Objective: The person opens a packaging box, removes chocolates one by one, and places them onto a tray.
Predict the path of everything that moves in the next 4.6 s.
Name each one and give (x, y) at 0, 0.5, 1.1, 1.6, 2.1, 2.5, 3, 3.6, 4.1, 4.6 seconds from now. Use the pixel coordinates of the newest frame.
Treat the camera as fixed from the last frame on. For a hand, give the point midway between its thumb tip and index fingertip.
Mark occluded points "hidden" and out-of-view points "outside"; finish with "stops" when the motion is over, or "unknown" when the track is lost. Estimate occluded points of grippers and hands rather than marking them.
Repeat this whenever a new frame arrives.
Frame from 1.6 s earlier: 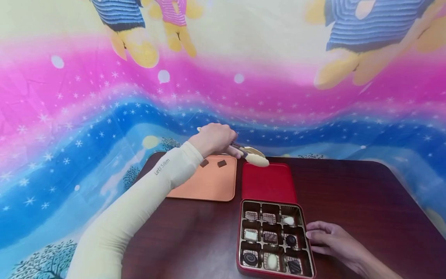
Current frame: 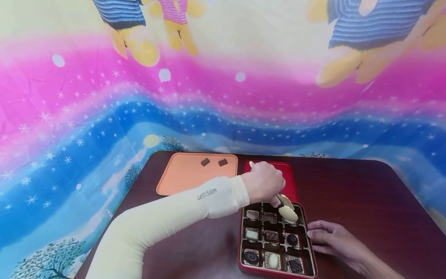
cream-tipped tongs: (279, 198) (285, 204) (289, 213) (291, 216) (291, 216) (290, 215) (290, 210) (285, 187) (260, 165) (232, 152)
round white chocolate: hidden hidden hidden hidden hidden hidden hidden (290, 204) (267, 184) (240, 166)
left hand: (276, 200) (281, 202) (287, 199) (287, 201) (286, 202) (287, 201) (286, 195) (279, 184) (256, 167) (228, 152)

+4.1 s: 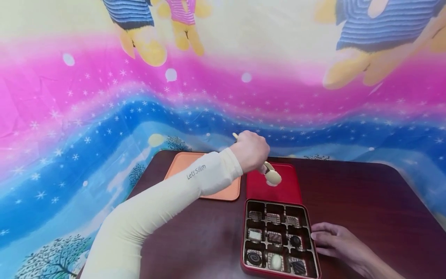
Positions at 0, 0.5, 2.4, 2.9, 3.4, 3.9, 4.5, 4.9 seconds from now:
cream-tipped tongs: (266, 166) (237, 152) hidden hidden hidden (215, 149) (236, 169) (243, 187)
round white chocolate: (272, 184) (245, 167) hidden hidden (191, 161) stops
left hand: (262, 167) (233, 152) unknown

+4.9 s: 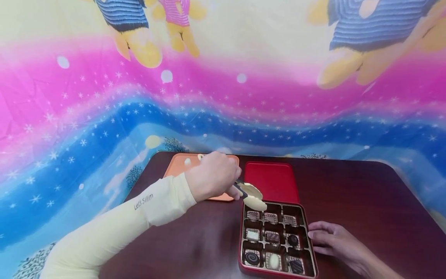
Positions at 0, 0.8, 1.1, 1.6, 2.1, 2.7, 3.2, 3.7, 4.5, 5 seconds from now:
cream-tipped tongs: (238, 187) (242, 216) (244, 219) (247, 223) (249, 224) (248, 224) (248, 217) (245, 204) (217, 158) (208, 160)
rectangular white chocolate: (252, 235) hidden hidden hidden hidden hidden hidden (255, 223) (232, 173) (220, 174)
left hand: (234, 191) (236, 216) (237, 217) (240, 214) (243, 213) (242, 214) (241, 208) (237, 201) (214, 163) (206, 162)

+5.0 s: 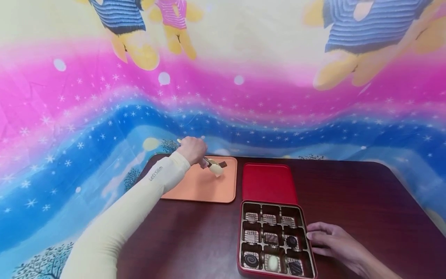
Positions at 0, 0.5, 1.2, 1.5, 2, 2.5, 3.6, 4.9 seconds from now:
cream-tipped tongs: (206, 161) (205, 164) (206, 161) (212, 157) (230, 170) (246, 193) (258, 222) (267, 231)
left hand: (204, 164) (204, 166) (205, 164) (210, 163) (228, 174) (242, 195) (252, 221) (262, 224)

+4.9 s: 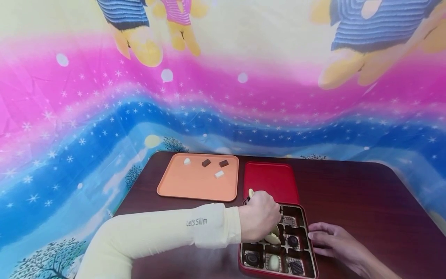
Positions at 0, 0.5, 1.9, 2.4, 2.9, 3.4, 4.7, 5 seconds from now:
cream-tipped tongs: (269, 230) (269, 229) (233, 169) (206, 159) (200, 161) (194, 162) (222, 158) (239, 168)
striped brown chocolate: hidden hidden (245, 186) (216, 173) (209, 174) (202, 174) stops
left hand: (264, 224) (262, 223) (230, 172) (204, 160) unknown

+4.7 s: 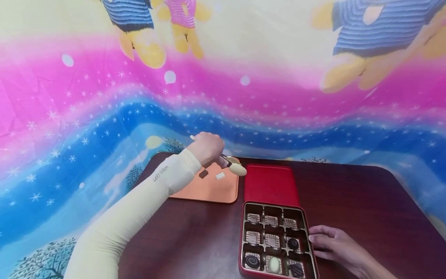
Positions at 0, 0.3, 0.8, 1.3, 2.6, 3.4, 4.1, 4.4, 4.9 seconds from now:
cream-tipped tongs: (224, 160) (242, 169) (270, 197) (280, 219) (292, 237) (292, 237) (292, 222) (283, 205) (249, 172)
round dark chocolate: (293, 243) (293, 243) (293, 243) (293, 243) hidden hidden (301, 229) (292, 214) (260, 181)
left hand: (221, 163) (239, 172) (264, 198) (275, 216) (293, 223) (294, 223) (288, 213) (277, 203) (245, 174)

